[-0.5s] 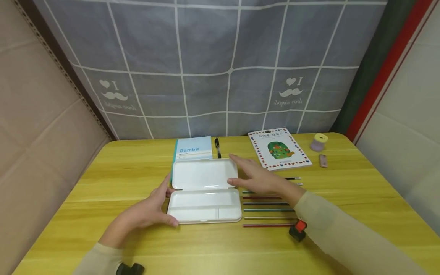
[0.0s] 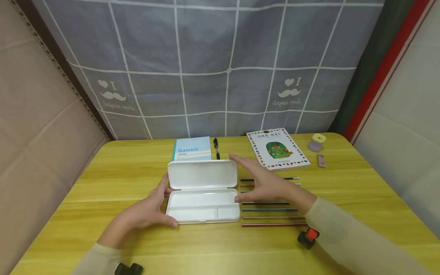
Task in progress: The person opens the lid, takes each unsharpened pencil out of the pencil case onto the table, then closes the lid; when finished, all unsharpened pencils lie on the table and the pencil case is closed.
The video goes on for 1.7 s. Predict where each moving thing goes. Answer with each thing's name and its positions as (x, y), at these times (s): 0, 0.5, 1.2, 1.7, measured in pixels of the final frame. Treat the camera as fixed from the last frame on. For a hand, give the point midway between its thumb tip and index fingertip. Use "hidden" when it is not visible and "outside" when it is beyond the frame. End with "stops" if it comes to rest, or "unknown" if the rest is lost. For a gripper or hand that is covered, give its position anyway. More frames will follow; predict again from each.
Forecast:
white plastic pencil case: (203, 193) (201, 204) stops
right hand: (231, 177) (230, 208) (230, 223) (230, 225)

